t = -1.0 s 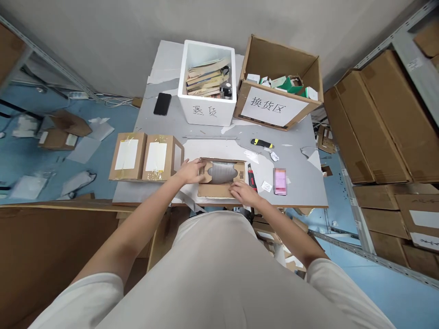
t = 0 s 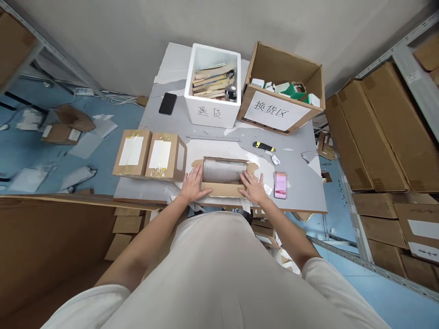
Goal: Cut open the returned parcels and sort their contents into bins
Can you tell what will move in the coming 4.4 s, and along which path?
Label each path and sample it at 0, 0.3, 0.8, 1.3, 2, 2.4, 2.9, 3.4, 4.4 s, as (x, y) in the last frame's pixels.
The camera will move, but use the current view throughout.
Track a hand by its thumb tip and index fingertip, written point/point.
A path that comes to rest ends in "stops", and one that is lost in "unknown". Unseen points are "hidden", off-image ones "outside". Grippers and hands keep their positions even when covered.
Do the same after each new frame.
small cardboard parcel box: (225, 177) (223, 176) (224, 181) (217, 153) stops
white foam wrapping sheet: (224, 172) (219, 170) (219, 167) (236, 168) (205, 153) (186, 155) (185, 165) (192, 164) (192, 164)
green and yellow book: hidden hidden hidden hidden (212, 166) (224, 168) (247, 159) (231, 159) (233, 170)
left hand: (212, 189)/(203, 167) (213, 187)/(208, 168) (213, 186)/(201, 160) (223, 161)/(217, 135) (198, 168)/(203, 166) (175, 163)/(179, 164) (189, 192)/(192, 177) (214, 184)/(216, 173) unknown
right hand: (240, 188)/(240, 175) (234, 173)/(230, 164) (237, 164)/(234, 163) (246, 148)/(246, 151) (225, 182)/(225, 165) (236, 187)/(236, 171) (253, 180)/(256, 168) (245, 174)/(245, 159) (253, 153)/(252, 157)

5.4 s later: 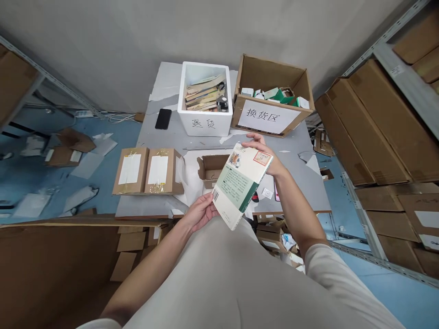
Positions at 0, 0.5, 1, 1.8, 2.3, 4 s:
small cardboard parcel box: (211, 170) (211, 170) (211, 170) (211, 170) (211, 170) (363, 294)
white foam wrapping sheet: (191, 178) (191, 178) (191, 178) (191, 178) (192, 174) (284, 247)
green and yellow book: (241, 184) (230, 172) (229, 170) (203, 75) stops
left hand: (216, 196)/(220, 197) (205, 192)/(211, 189) (206, 192)/(211, 189) (175, 188)/(179, 186) (198, 196)/(189, 185) (299, 272)/(302, 251)
right hand: (247, 159)/(243, 147) (247, 146)/(241, 149) (249, 139)/(241, 143) (221, 75)/(221, 72) unknown

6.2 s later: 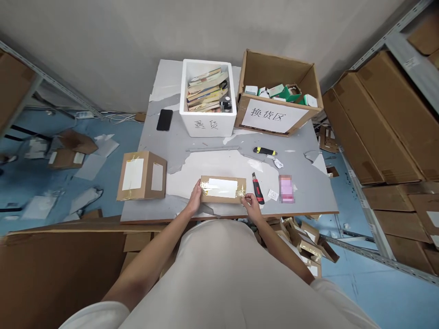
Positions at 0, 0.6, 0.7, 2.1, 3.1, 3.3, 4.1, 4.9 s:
red and black utility knife: (258, 189) (258, 189) (258, 189) (258, 189) (255, 181) (256, 185) (218, 187) (230, 188)
right hand: (242, 199)/(245, 198) (242, 200)/(244, 194) (241, 204)/(245, 192) (242, 203)/(241, 195) (250, 186)/(250, 187) (254, 193)/(258, 189) (226, 191)/(211, 187) (240, 188)/(224, 186)

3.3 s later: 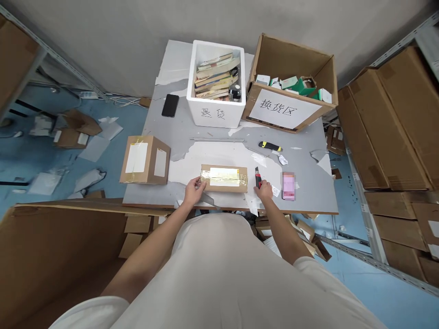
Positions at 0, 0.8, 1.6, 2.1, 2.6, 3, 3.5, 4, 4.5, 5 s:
red and black utility knife: (259, 180) (220, 178) (232, 179) (264, 183) (267, 186) (261, 190) (260, 188) (260, 187) (261, 198) (265, 190)
left hand: (206, 182)/(202, 178) (209, 193)/(219, 187) (209, 192)/(218, 187) (209, 193)/(219, 187) (219, 194)/(222, 183) (221, 194)/(222, 166) (221, 194)/(222, 165) (223, 190)/(221, 164) (222, 190)/(221, 164) (219, 178)/(216, 160)
right hand: (256, 187)/(260, 183) (229, 182)/(214, 177) (243, 181)/(227, 178) (277, 185)/(255, 181) (271, 194)/(269, 181) (262, 198)/(263, 186) (262, 195)/(262, 184) (263, 194)/(261, 182) (262, 202)/(259, 191) (266, 198)/(264, 193)

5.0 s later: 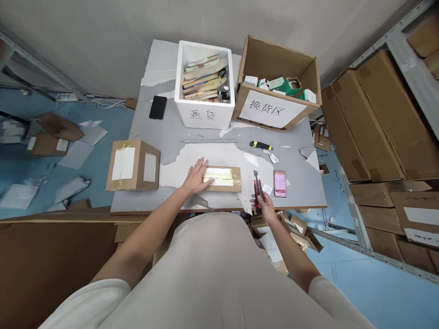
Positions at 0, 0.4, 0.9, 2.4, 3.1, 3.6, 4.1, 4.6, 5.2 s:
red and black utility knife: (258, 189) (244, 165) hidden (247, 177) (252, 185) (249, 181) (248, 181) (250, 185) (251, 197)
left hand: (212, 180)/(208, 162) (199, 179)/(197, 176) (209, 195)/(204, 192) (208, 182)/(205, 163) (214, 187)/(206, 163) stops
right hand: (258, 197)/(257, 193) (243, 166)/(244, 165) unknown

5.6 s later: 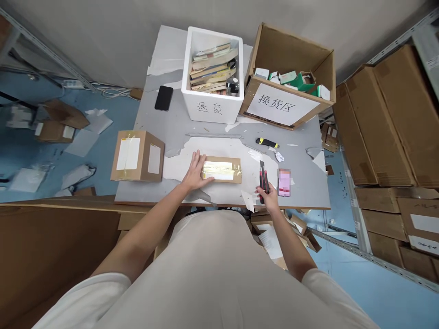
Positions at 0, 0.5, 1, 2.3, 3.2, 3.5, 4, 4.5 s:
red and black utility knife: (263, 181) (247, 171) (246, 169) (248, 167) (215, 170) (227, 173) (261, 179) (273, 189)
left hand: (214, 179)/(205, 155) (199, 181)/(198, 172) (199, 174)/(199, 170) (206, 183)/(206, 180) (208, 184)/(211, 179) (209, 184)/(211, 180) (210, 184)/(212, 180) (212, 185)/(215, 177)
right hand: (257, 189)/(259, 182) (240, 177)/(245, 176) (240, 173)/(245, 173) (245, 176)/(247, 167) (229, 175)/(211, 170) (242, 176)/(225, 172) (276, 185)/(257, 178) (281, 197)/(271, 186)

